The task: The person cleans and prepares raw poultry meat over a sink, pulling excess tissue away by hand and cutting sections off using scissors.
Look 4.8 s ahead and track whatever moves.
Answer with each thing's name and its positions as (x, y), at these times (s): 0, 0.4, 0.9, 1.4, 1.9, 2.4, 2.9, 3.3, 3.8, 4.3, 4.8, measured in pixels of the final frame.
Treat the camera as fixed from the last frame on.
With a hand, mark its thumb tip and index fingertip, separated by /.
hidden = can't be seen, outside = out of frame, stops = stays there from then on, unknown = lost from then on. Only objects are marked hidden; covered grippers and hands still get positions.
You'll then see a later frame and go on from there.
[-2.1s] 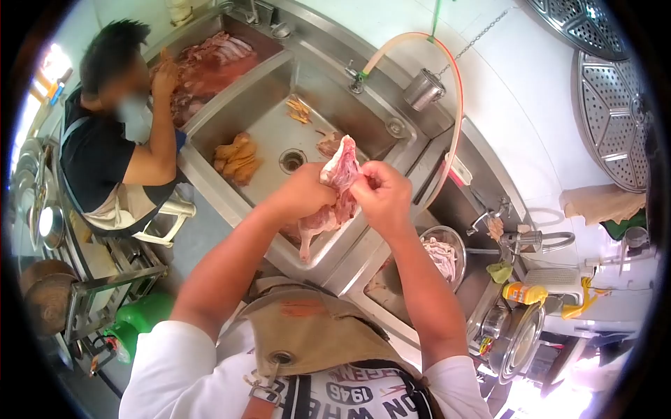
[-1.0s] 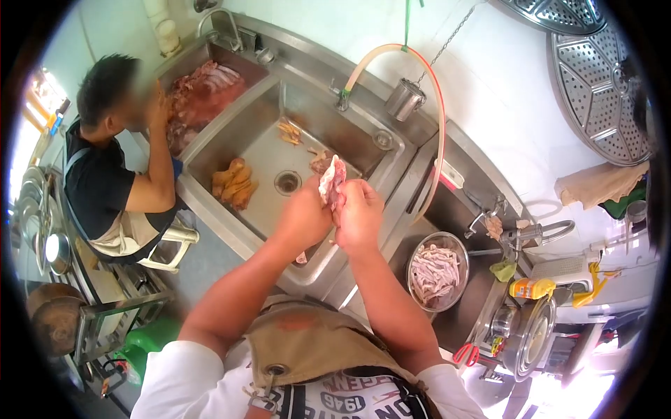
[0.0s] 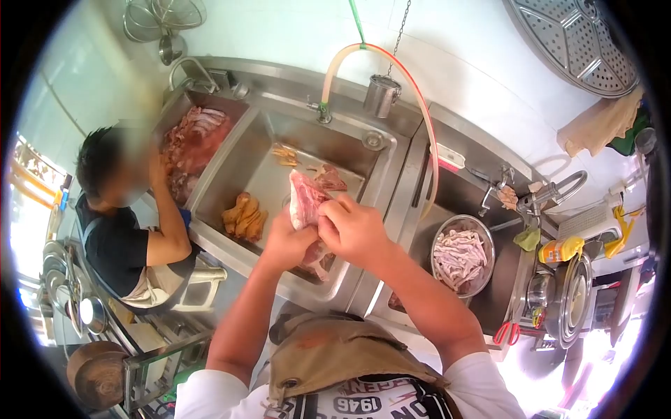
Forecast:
raw poultry leg quarter: (308, 209) (307, 210) (305, 211) (309, 224) (311, 225) (306, 219) (301, 214) (295, 207) (281, 195) (284, 199) (291, 204)
left hand: (316, 228)/(323, 212) (319, 227)/(324, 209) (312, 229)/(317, 208) (319, 228)/(312, 202) (311, 233)/(296, 206) (303, 225)/(290, 201) (298, 223)/(292, 200) (292, 215)/(287, 197) (284, 201)/(285, 186) (288, 206)/(287, 190) (293, 214)/(287, 178)
right hand: (324, 219)/(326, 210) (325, 217)/(324, 203) (323, 220)/(327, 209) (312, 210)/(306, 209) (314, 212)/(313, 214) (309, 208)/(311, 214) (304, 208)/(311, 209) (299, 203)/(306, 205) (285, 196)/(285, 196) (285, 195)/(287, 194) (294, 196)/(295, 195)

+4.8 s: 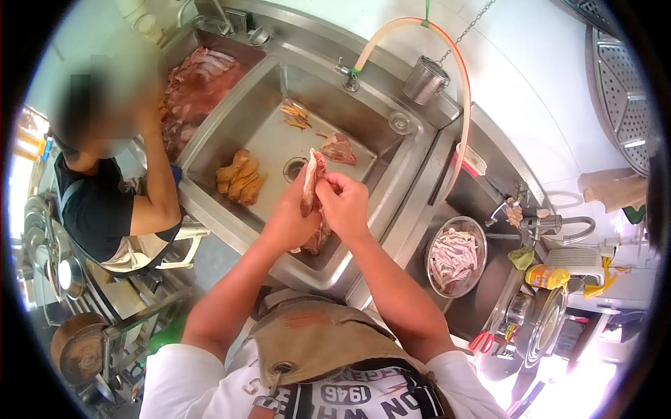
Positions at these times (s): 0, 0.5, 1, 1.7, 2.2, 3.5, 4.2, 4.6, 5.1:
raw poultry leg quarter: (313, 193) (323, 204) (310, 201) (322, 210) (321, 207) (271, 186) (238, 181) (252, 184) (296, 220)
left hand: (316, 206)/(314, 161) (322, 201)/(322, 180) (309, 193)/(315, 179) (316, 211)/(325, 190) (310, 222)/(318, 197) (255, 175)/(263, 176) (222, 178)/(232, 170) (238, 178)/(250, 172) (284, 217)/(297, 207)
right hand: (320, 183)/(319, 181) (335, 190)/(336, 203) (324, 197)/(327, 186) (334, 212)/(337, 206) (325, 229)/(333, 230) (326, 213)/(322, 227) (300, 153)/(304, 154) (266, 163)/(264, 150) (309, 203)/(306, 185)

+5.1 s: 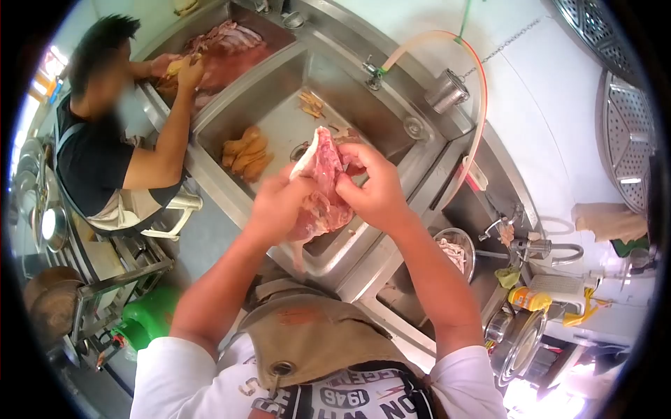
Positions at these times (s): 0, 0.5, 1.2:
raw poultry leg quarter: (322, 189) (350, 211) (348, 212)
left hand: (310, 184)/(323, 177) (339, 200)/(349, 202) (343, 200)/(353, 196)
right hand: (338, 174)/(337, 156) (373, 210)/(369, 177) (380, 212)/(376, 198)

